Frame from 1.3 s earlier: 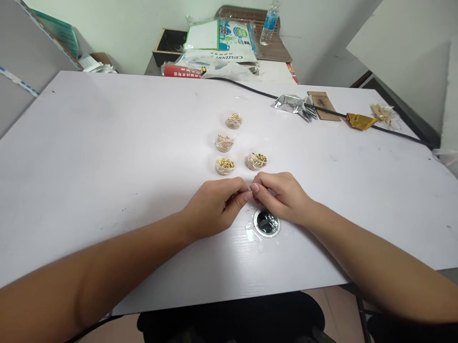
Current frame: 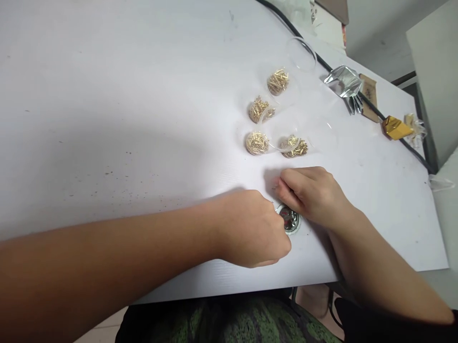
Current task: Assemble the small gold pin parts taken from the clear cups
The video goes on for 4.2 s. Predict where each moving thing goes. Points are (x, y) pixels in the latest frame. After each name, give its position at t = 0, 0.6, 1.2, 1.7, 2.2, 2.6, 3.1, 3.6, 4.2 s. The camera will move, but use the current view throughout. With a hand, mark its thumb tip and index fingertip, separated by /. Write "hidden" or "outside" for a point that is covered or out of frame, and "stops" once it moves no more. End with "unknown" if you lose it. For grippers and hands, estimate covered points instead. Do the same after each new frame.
thin gold pin: hidden hidden (294, 184) (302, 185) (304, 182) (305, 183) (307, 184) (306, 187) (401, 114)
left hand: (273, 246)/(252, 243) (272, 245)/(253, 243) (284, 243)/(260, 238) (293, 191)/(280, 201) (293, 183)/(276, 197) (295, 180)/(280, 198) (297, 185)/(281, 202) (298, 183)/(281, 203) (299, 194)/(276, 209)
right hand: (279, 180)/(305, 198) (280, 181)/(304, 198) (302, 170)/(312, 195) (313, 174)/(306, 195) (312, 183)/(299, 194) (315, 183)/(304, 202) (318, 182)/(305, 210) (317, 186)/(303, 210) (403, 125)/(381, 140)

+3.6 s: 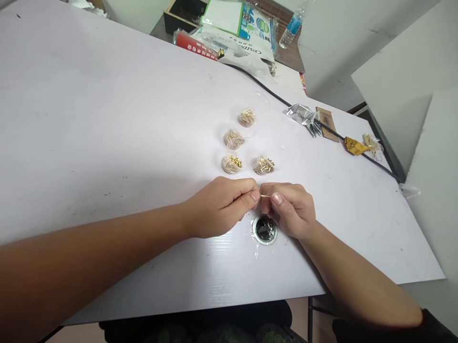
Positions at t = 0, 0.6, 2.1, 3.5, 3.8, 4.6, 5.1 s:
clear cup of gold pin parts: (265, 164) (265, 164) (265, 164) (265, 164) (262, 161) (258, 157) (266, 156)
thin gold pin: (266, 196) (308, 142) (262, 97) hidden hidden hidden hidden
left hand: (258, 194)/(248, 212) (261, 203)/(247, 218) (257, 207)/(245, 220) (258, 206)/(246, 220) (257, 206)/(245, 220) (259, 212)/(244, 222) (269, 107)/(254, 123)
right hand: (271, 195)/(268, 217) (311, 149)/(303, 158) (267, 98)/(261, 102) (281, 156)/(269, 154) (274, 159)/(262, 158) (273, 154)/(269, 156) (294, 148)/(293, 150)

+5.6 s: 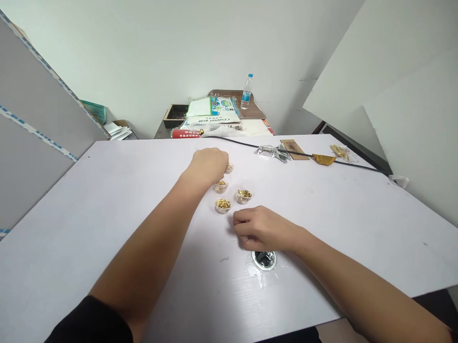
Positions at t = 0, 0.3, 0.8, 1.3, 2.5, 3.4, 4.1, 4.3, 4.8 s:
thin gold pin: hidden hidden hidden hidden hidden (241, 213) (236, 219) stops
left hand: (217, 177)/(220, 176) (219, 181)/(222, 179) (219, 182)/(223, 179) (219, 184)/(221, 182) (249, 245)/(240, 252) (246, 226)/(238, 228) (239, 217)/(230, 214) (240, 221)/(235, 216) (230, 213)/(225, 219)
right hand: (248, 235)/(250, 241) (240, 233)/(240, 237) (230, 238)/(233, 234) (232, 236)/(235, 234) (243, 213)/(247, 210) (242, 213)/(246, 211) (237, 227)/(235, 229) (239, 222)/(236, 225) (240, 220)/(240, 218)

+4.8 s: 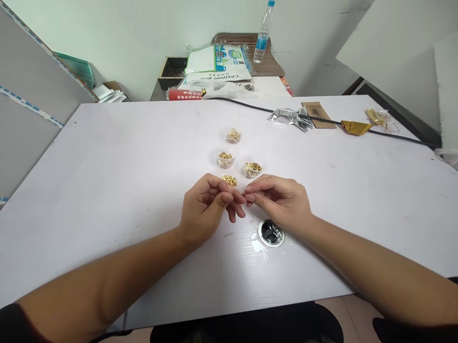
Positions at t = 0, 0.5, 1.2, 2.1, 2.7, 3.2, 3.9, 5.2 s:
left hand: (234, 189)/(229, 196) (246, 196)/(237, 200) (246, 200)/(237, 206) (243, 197)/(237, 205) (244, 197)/(236, 206) (245, 198)/(235, 209) (240, 200)/(242, 216) (237, 196)/(239, 199)
right hand: (246, 197)/(247, 195) (247, 192)/(249, 198) (245, 194)/(247, 210) (247, 190)/(251, 208) (245, 189)/(249, 209) (244, 190)/(252, 209) (241, 191)/(250, 212) (249, 183)/(247, 199)

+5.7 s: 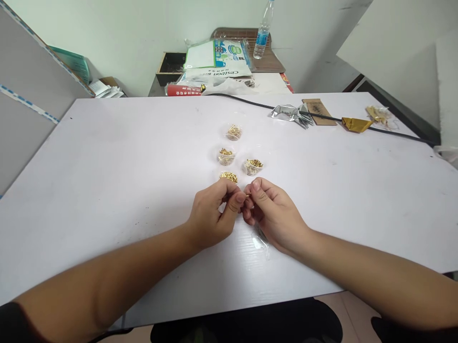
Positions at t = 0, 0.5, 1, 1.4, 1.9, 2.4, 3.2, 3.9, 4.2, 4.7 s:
right hand: (251, 179)/(251, 200) (250, 179)/(253, 201) (251, 181)/(254, 201) (250, 184)/(256, 202) (247, 185)/(254, 201) (245, 186)/(254, 199) (248, 187)/(254, 202) stops

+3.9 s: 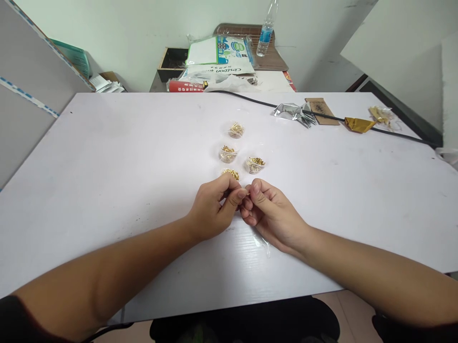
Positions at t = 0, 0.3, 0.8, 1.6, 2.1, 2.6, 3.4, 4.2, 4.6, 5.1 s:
left hand: (246, 190)/(236, 200) (246, 190)/(236, 200) (246, 192)/(236, 201) (247, 191)/(235, 201) (246, 191)/(234, 202) (246, 192)/(236, 204) (248, 190)/(238, 204) (245, 195)/(241, 206) (244, 197)/(240, 207) (244, 200)/(241, 209)
right hand: (250, 183)/(255, 201) (250, 185)/(255, 201) (251, 186)/(256, 202) (251, 188)/(256, 201) (251, 187)/(255, 199) (249, 189)/(253, 201) (248, 196)/(249, 200) (255, 191)/(253, 201) (251, 194)/(252, 203) (251, 193)/(251, 205)

